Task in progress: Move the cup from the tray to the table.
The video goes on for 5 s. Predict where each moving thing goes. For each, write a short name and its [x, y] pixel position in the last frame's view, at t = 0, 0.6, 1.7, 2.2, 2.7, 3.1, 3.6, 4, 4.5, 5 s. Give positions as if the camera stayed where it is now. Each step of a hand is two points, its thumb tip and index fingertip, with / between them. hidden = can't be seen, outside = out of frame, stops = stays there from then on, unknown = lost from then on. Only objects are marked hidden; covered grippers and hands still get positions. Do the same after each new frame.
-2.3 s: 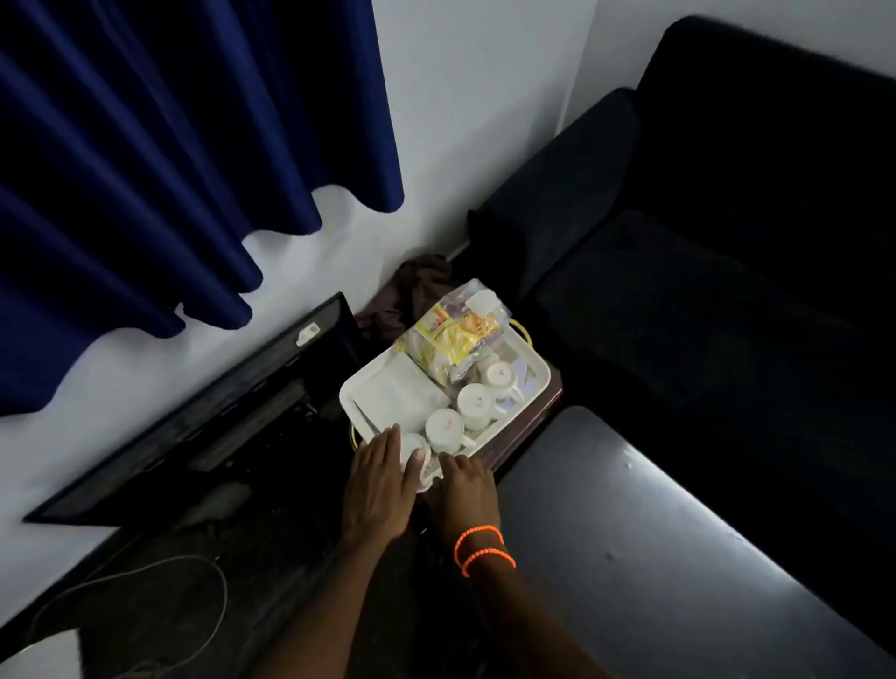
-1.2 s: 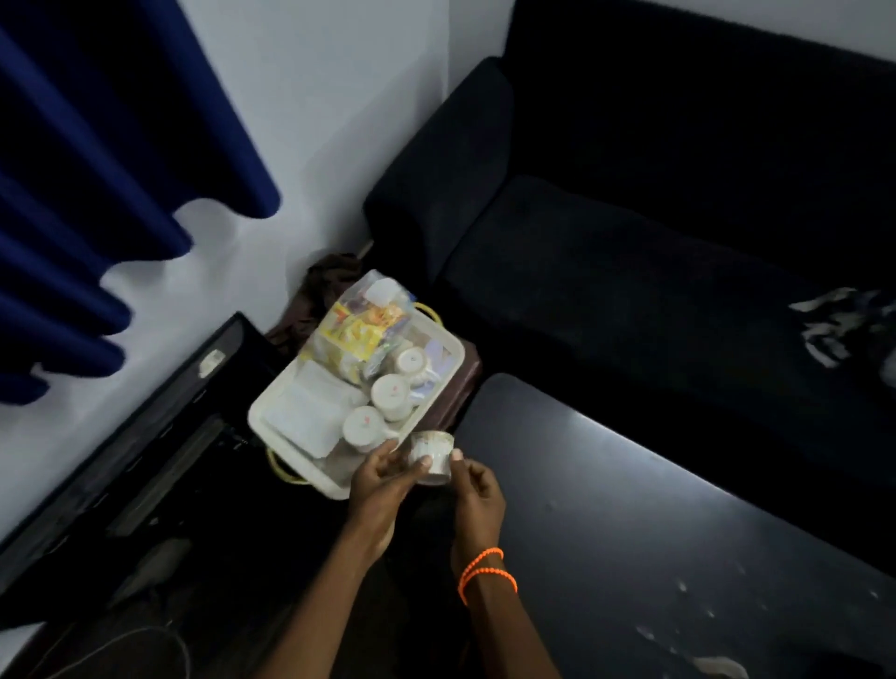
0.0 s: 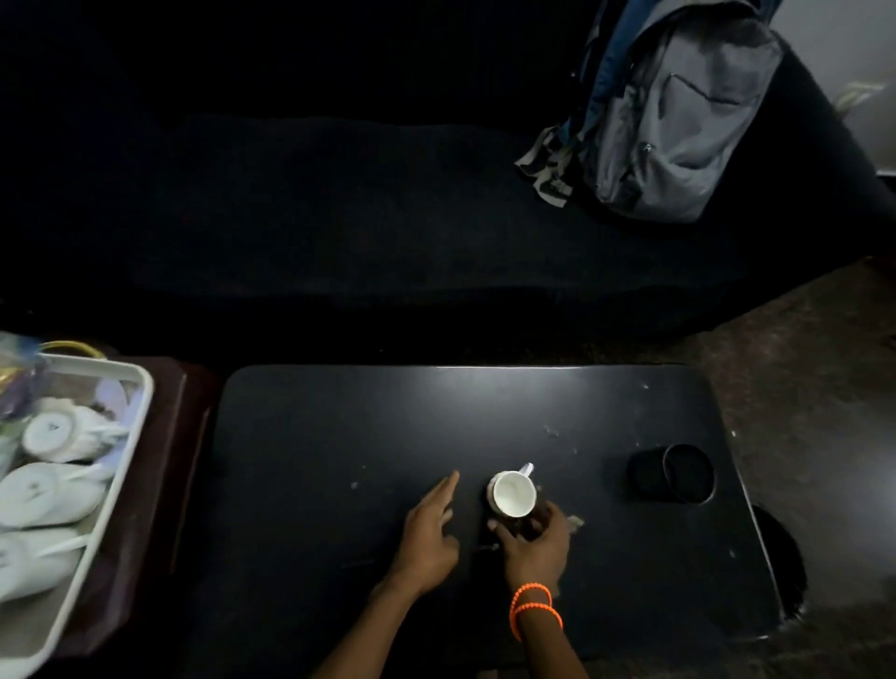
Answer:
plain white mug: [31, 563] [31, 563] [177, 554] [448, 555] [499, 548] stops
plain white mug: [49, 494] [49, 494] [49, 494] [49, 494] [49, 494] [49, 494] [33, 489] [46, 507] [343, 511] [432, 492]
left hand: [441, 544]/[453, 477] outside [148, 594]/[138, 539] [411, 572]/[438, 523] [442, 562]/[462, 507] [213, 515]/[227, 482] outside/[22, 501] [9, 520]/[34, 506] [352, 545]/[317, 494] [434, 528]/[417, 477]
right hand: [491, 529]/[534, 505] [81, 595]/[101, 567] [152, 599]/[192, 545] [422, 571]/[457, 556] [461, 569]/[493, 579] [317, 535]/[332, 545] outside/[50, 461] [13, 521]/[57, 508] [325, 547]/[344, 521] [430, 520]/[442, 489]

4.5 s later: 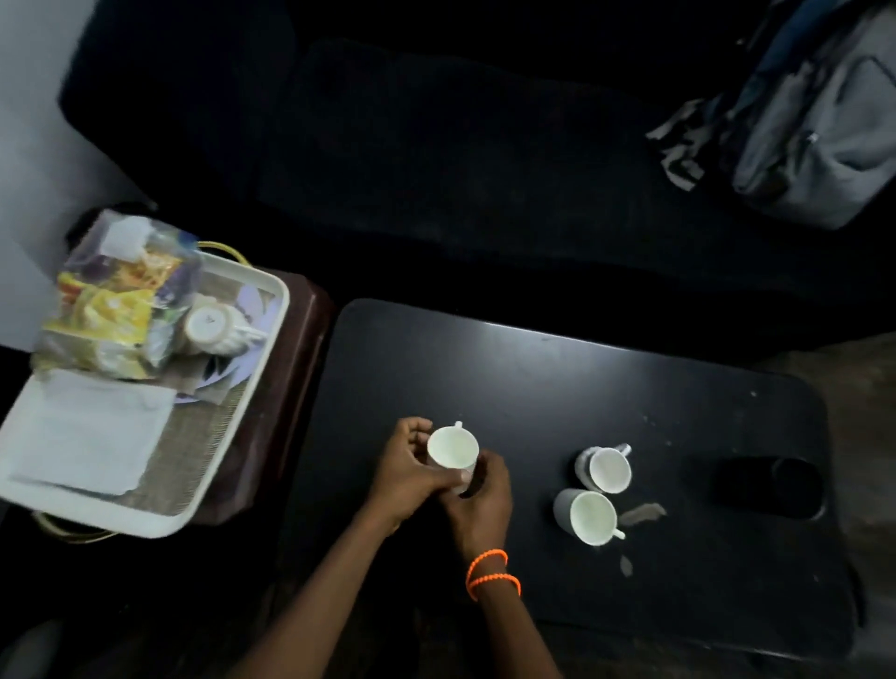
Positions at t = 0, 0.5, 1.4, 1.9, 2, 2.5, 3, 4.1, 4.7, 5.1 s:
plain white mug: [587, 515] [587, 515] [587, 515] [587, 515] [587, 515] [587, 515] [587, 515] [609, 524] [668, 565] [679, 595]
plain white mug: [452, 451] [532, 453] stops
small patterned white teacup: [216, 326] [216, 326] [216, 325] [210, 329] [223, 319] [413, 441] [522, 506] [519, 497] stops
left hand: [465, 483]/[433, 430] [535, 486]/[523, 436] [178, 334]/[185, 345] [164, 316]/[186, 326] [194, 319]/[191, 323] [391, 434]/[406, 422] [507, 476]/[509, 473] [591, 521]/[577, 507] [644, 552]/[631, 543] [637, 577]/[633, 572]
right hand: [438, 480]/[461, 460] [530, 478]/[544, 452] [228, 376]/[241, 337] [218, 356]/[231, 321] [235, 343]/[246, 321] [414, 467]/[441, 445] [497, 521]/[529, 530] [626, 549]/[616, 535] [673, 595]/[660, 564] [682, 628]/[663, 597]

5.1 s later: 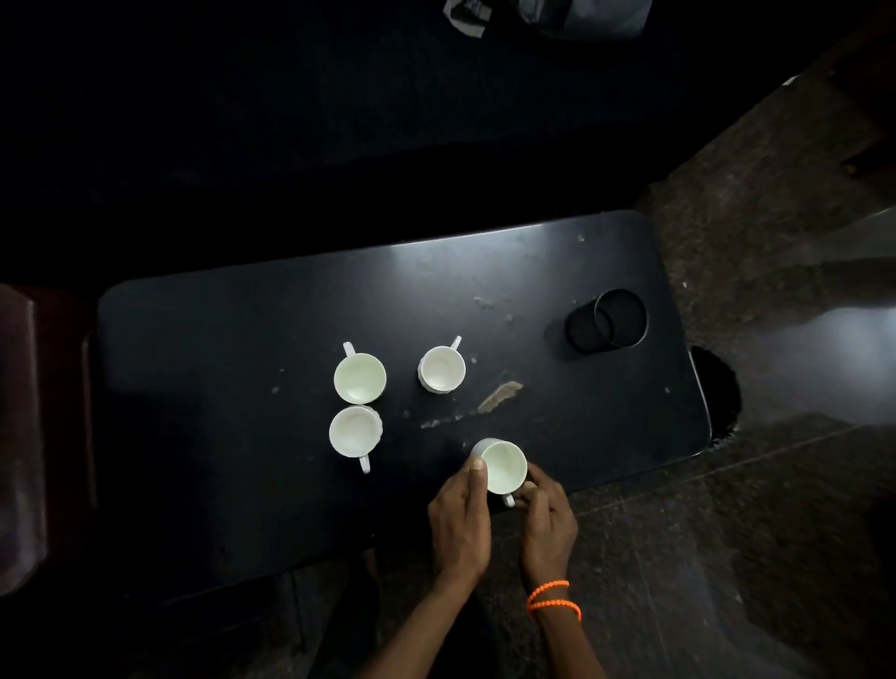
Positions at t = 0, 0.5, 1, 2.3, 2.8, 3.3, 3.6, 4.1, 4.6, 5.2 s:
small patterned white teacup: [441, 368] [441, 368] [441, 368] [441, 368] [441, 368] [441, 368] [454, 365] [457, 358] stops
plain white mug: [500, 465] [489, 466] [473, 475] [473, 475] [473, 475] [473, 475] [473, 475] [473, 475] [491, 466] [485, 465]
small patterned white teacup: [356, 430] [356, 430] [358, 434] [383, 493] stops
left hand: [475, 461]/[483, 455] [373, 446]/[405, 444] [318, 428]/[337, 421] [300, 406]/[318, 397] [319, 364]/[344, 363] [414, 318]/[430, 330] [419, 318]/[448, 346] [418, 322]/[458, 347] [446, 427]/[459, 427] [452, 436]/[480, 449]
right hand: [531, 488]/[518, 465] [490, 459]/[502, 434] [370, 454]/[371, 423] [403, 421]/[408, 395] [368, 400]/[365, 374] [481, 368]/[468, 368] [494, 340]/[463, 349] [493, 329]/[466, 337] [526, 427]/[519, 424] [512, 451]/[496, 450]

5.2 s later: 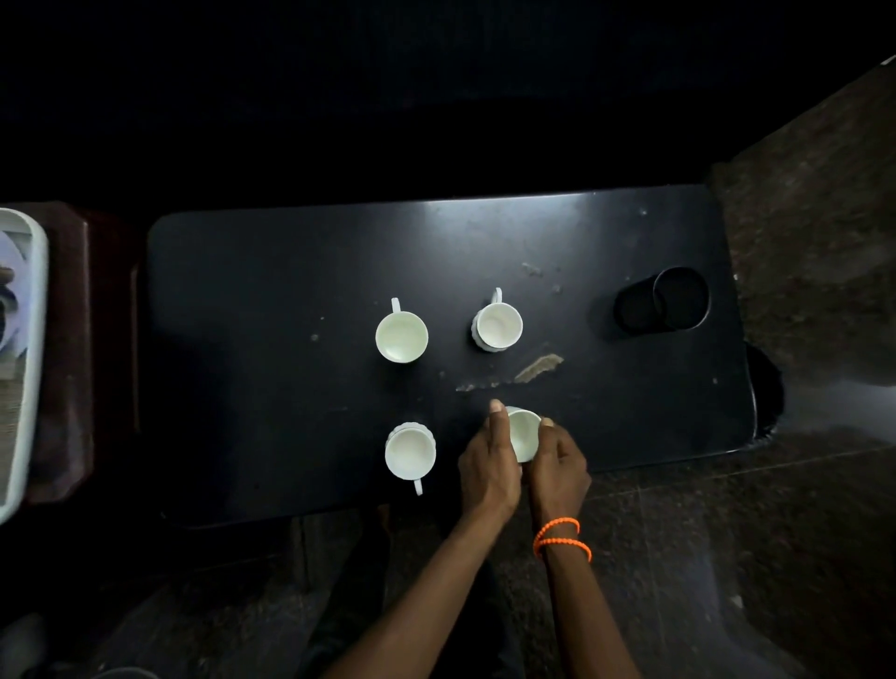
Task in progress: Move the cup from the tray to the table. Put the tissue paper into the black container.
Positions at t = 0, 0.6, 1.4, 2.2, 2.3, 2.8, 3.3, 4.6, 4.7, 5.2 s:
white tissue paper: outside outside outside [5, 402] [38, 390] [193, 337] [549, 302] [689, 297] [699, 293] [686, 292]
left hand: [493, 401]/[517, 418] [367, 355]/[407, 348] outside outside outside [130, 345]/[134, 334] [530, 326]/[523, 302] [638, 267]/[628, 281] [627, 265]/[617, 280] [652, 263]/[642, 280]
right hand: [550, 423]/[532, 421] [421, 353]/[432, 336] outside outside outside [180, 347]/[195, 330] [598, 326]/[595, 296] [671, 303]/[715, 257] [671, 305]/[739, 247] [656, 322]/[730, 234]

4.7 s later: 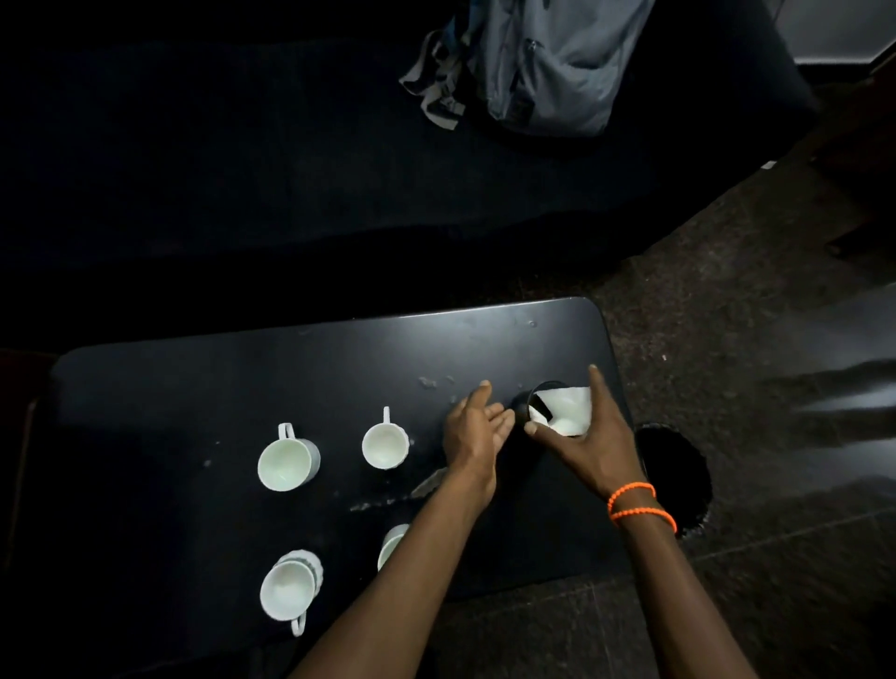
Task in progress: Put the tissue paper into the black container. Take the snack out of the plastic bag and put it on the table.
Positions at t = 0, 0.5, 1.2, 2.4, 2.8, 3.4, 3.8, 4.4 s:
white tissue paper: [563, 410] [557, 406] [510, 474] [494, 480] stops
black mesh container: [546, 407] [545, 409] [509, 474] [496, 480] stops
left hand: [491, 389]/[492, 397] [510, 387]/[516, 396] [455, 452]/[471, 456] [345, 450]/[385, 450] outside/[55, 459] outside outside outside
right hand: [527, 428]/[590, 368] [528, 438]/[586, 354] [480, 492]/[534, 424] [436, 504]/[509, 423] [84, 541]/[121, 450] outside outside outside

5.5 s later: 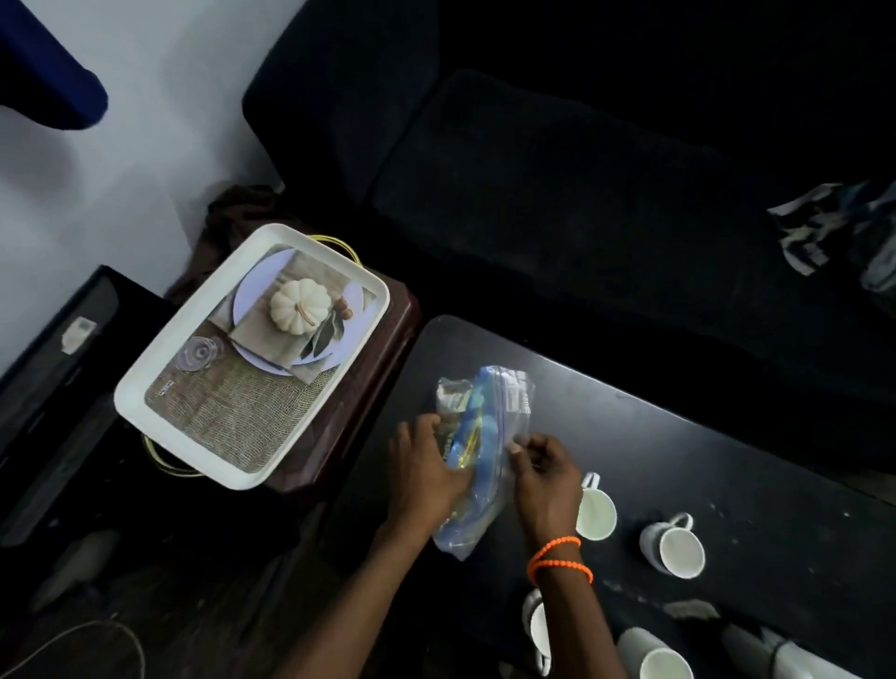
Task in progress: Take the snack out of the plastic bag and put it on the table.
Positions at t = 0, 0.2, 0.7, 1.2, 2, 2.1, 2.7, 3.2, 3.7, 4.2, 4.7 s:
clear zip plastic bag: [480, 451] [487, 451] [495, 452] [489, 460] [437, 445] [439, 446] [468, 442] [438, 445] [449, 447] [465, 446] [418, 434]
yellow snack packet: [468, 448] [479, 476] [462, 455] [457, 440] [481, 387] [404, 450] stops
green snack packet: hidden hidden hidden hidden [407, 448] [404, 452] [447, 433] [489, 414] hidden hidden hidden
pale green and brown snack packet: hidden hidden hidden hidden [418, 397] [416, 401] [417, 407] [417, 412] [417, 416] [444, 408] [478, 397]
left hand: [477, 462]/[446, 430] [463, 432]/[456, 431] [439, 430]/[438, 418] [429, 428]/[434, 418] [366, 407]/[368, 403] [373, 413]/[373, 407] [400, 431]/[404, 413] [365, 415]/[369, 405] [372, 421]/[378, 413] [380, 436]/[385, 421] [330, 413]/[337, 423]
right hand: [514, 448]/[514, 444] [523, 456]/[527, 444] [449, 445]/[454, 443] [455, 447]/[467, 428] [551, 417]/[569, 399] [529, 450]/[547, 427] [421, 428]/[453, 401] [501, 433]/[523, 409] [538, 414]/[559, 414] [415, 420]/[434, 425] [478, 421]/[510, 403]

